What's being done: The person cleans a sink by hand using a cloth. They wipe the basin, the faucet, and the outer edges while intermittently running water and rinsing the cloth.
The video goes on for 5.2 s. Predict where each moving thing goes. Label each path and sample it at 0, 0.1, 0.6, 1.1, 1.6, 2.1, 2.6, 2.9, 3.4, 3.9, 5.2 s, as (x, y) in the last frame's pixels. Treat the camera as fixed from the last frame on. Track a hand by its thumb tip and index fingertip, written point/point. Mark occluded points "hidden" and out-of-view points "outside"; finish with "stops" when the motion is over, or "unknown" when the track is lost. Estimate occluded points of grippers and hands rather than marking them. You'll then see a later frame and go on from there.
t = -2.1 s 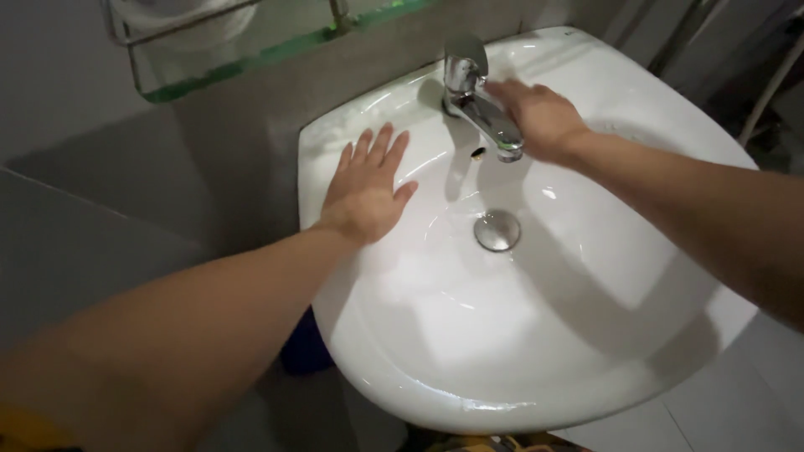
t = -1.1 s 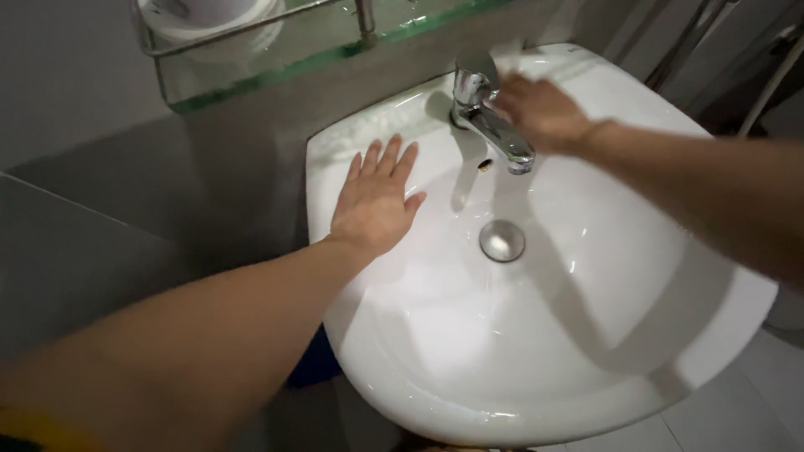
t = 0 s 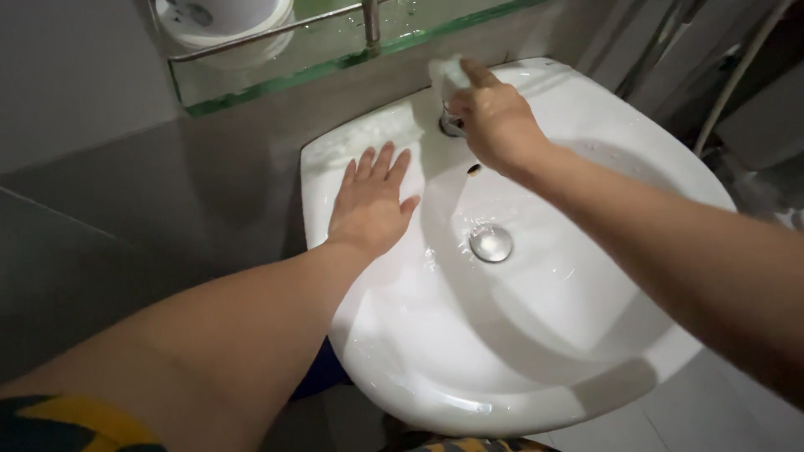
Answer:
thin white cloth: (448, 78) (457, 74) (452, 137) (458, 131) (536, 184) (516, 252) (545, 261) (518, 257) (548, 216) (529, 238) (555, 107)
right hand: (465, 109)/(450, 106) (472, 113)/(453, 97) (456, 160)/(454, 138) (475, 139)/(475, 128) (533, 190)/(527, 192) (514, 257)/(536, 247) (567, 247)/(559, 235) (542, 282)/(538, 258) (550, 186)/(563, 182) (550, 206)/(545, 210) (558, 102)/(558, 85)

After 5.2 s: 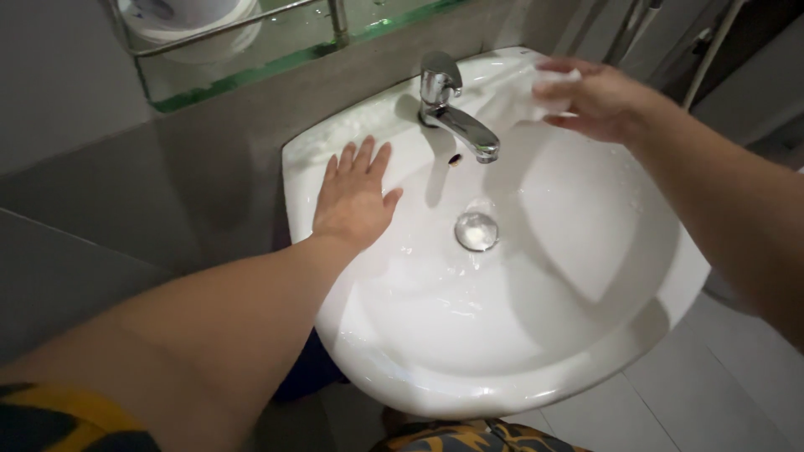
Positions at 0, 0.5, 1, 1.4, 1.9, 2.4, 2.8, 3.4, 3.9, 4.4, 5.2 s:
thin white cloth: (534, 95) (490, 112) (532, 118) (483, 237) (485, 267) (501, 272) (501, 272) (492, 268) (466, 284) (535, 208) (504, 85)
left hand: (397, 191)/(385, 144) (396, 192)/(384, 145) (396, 192)/(385, 144) (399, 191)/(387, 144) (425, 237)/(430, 235) (485, 256)/(469, 210) (499, 247)/(479, 229) (464, 243)/(466, 245) (437, 298)/(411, 253) (385, 194)/(388, 166) (370, 182)/(364, 152)
right hand: (537, 90)/(536, 73) (506, 123)/(499, 105) (526, 84)/(515, 96) (497, 243)/(505, 236) (501, 238)/(481, 244) (505, 259)/(508, 245) (513, 239)/(503, 241) (515, 232)/(500, 237) (498, 290)/(509, 277) (541, 175)/(529, 182) (508, 88)/(501, 68)

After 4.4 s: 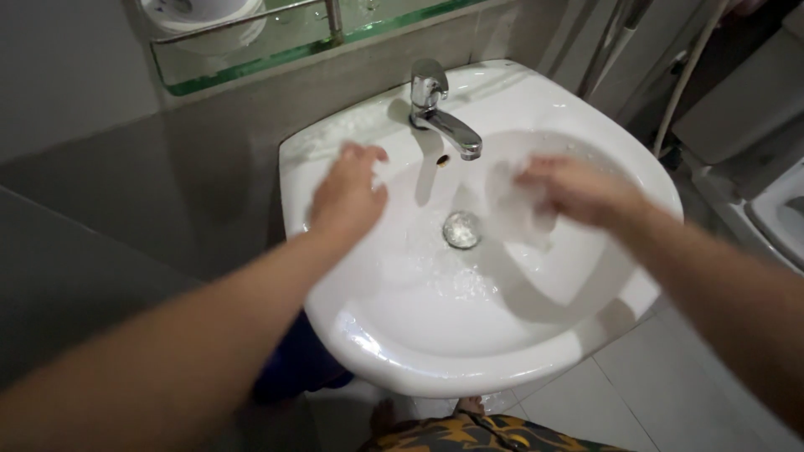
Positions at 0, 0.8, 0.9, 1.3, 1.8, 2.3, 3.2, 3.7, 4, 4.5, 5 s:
thin white cloth: (518, 207) (490, 96) (487, 99) (466, 100) (522, 82) (628, 148) (393, 303) (417, 236) (391, 228) (418, 329) (530, 206)
left hand: (379, 190)/(382, 164) (365, 179)/(360, 152) (364, 179)/(359, 150) (364, 182)/(362, 154) (363, 179)/(362, 151) (367, 179)/(366, 151) stops
right hand: (523, 176)/(512, 183) (494, 99)/(488, 81) (472, 109)/(474, 85) (448, 120)/(445, 95) (495, 96)/(514, 58) (599, 183)/(596, 139) (386, 318)/(382, 273) (382, 229)/(414, 197) (371, 215)/(407, 193) (400, 335)/(387, 318) (512, 241)/(515, 208)

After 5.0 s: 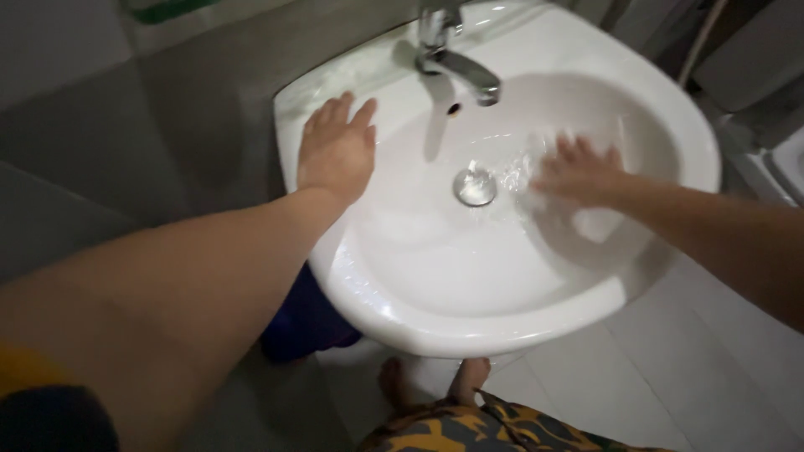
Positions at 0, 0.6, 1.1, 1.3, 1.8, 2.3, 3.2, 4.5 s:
thin white cloth: (555, 157) (445, 142) (404, 260) (442, 227) (506, 205) (414, 211) (492, 261) (534, 281)
right hand: (534, 197)/(537, 160) (422, 184)/(433, 127) (415, 276)/(394, 232) (436, 265)/(412, 226) (472, 239)/(485, 189) (401, 239)/(398, 203) (479, 295)/(454, 276) (531, 277)/(545, 291)

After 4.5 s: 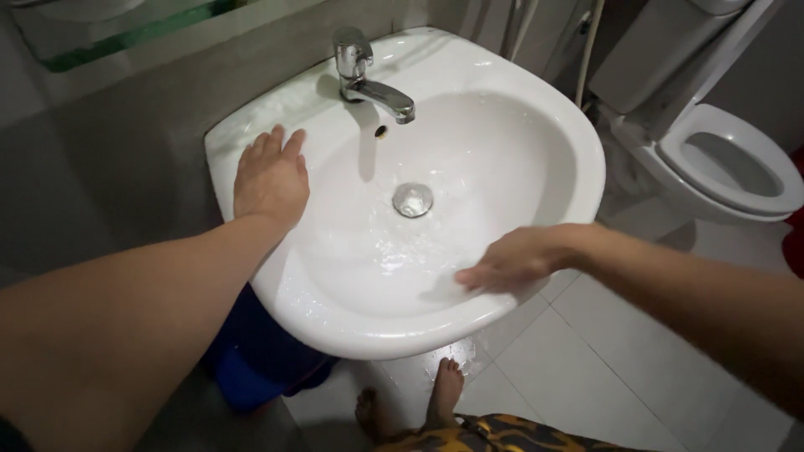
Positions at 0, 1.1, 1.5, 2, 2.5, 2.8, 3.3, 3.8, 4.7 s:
thin white cloth: (467, 281) (448, 35) (377, 77) (450, 47) (566, 100) (535, 223) (414, 309) (453, 295) (262, 194)
left hand: (302, 160)/(298, 134) (289, 213)/(284, 165) (286, 217)/(282, 169) (290, 218)/(284, 168) (300, 217)/(289, 167) (299, 215)/(287, 165) (318, 238)/(341, 227) (435, 288)/(436, 280) (326, 241)/(286, 192)
right hand: (462, 277)/(481, 289) (457, 47)/(455, 53) (390, 108)/(360, 80) (427, 80)/(445, 40) (527, 157)/(543, 100) (512, 234)/(536, 232) (396, 303)/(413, 318) (456, 269)/(455, 277) (465, 261)/(460, 258)

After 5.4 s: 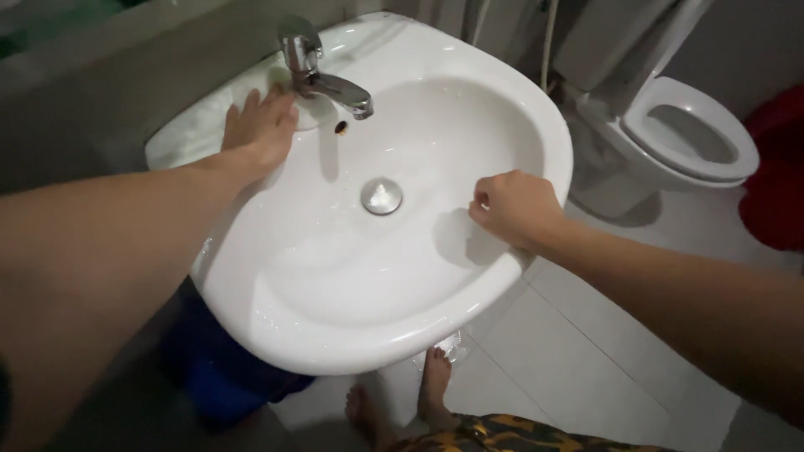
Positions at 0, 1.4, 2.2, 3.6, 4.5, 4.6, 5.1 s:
thin white cloth: (270, 100) (432, 291) (371, 266) (477, 132) (273, 292) (280, 298) (487, 225)
left hand: (293, 112)/(292, 95) (453, 271)/(457, 291) (405, 298)/(391, 257) (527, 130)/(501, 109) (352, 304)/(312, 305) (347, 304)/(311, 306) (472, 244)/(468, 231)
right hand: (478, 206)/(483, 205) (484, 203)/(483, 208) (488, 196)/(485, 199) (518, 140)/(517, 94) (493, 206)/(482, 186) (495, 203)/(484, 189) (503, 179)/(482, 176)

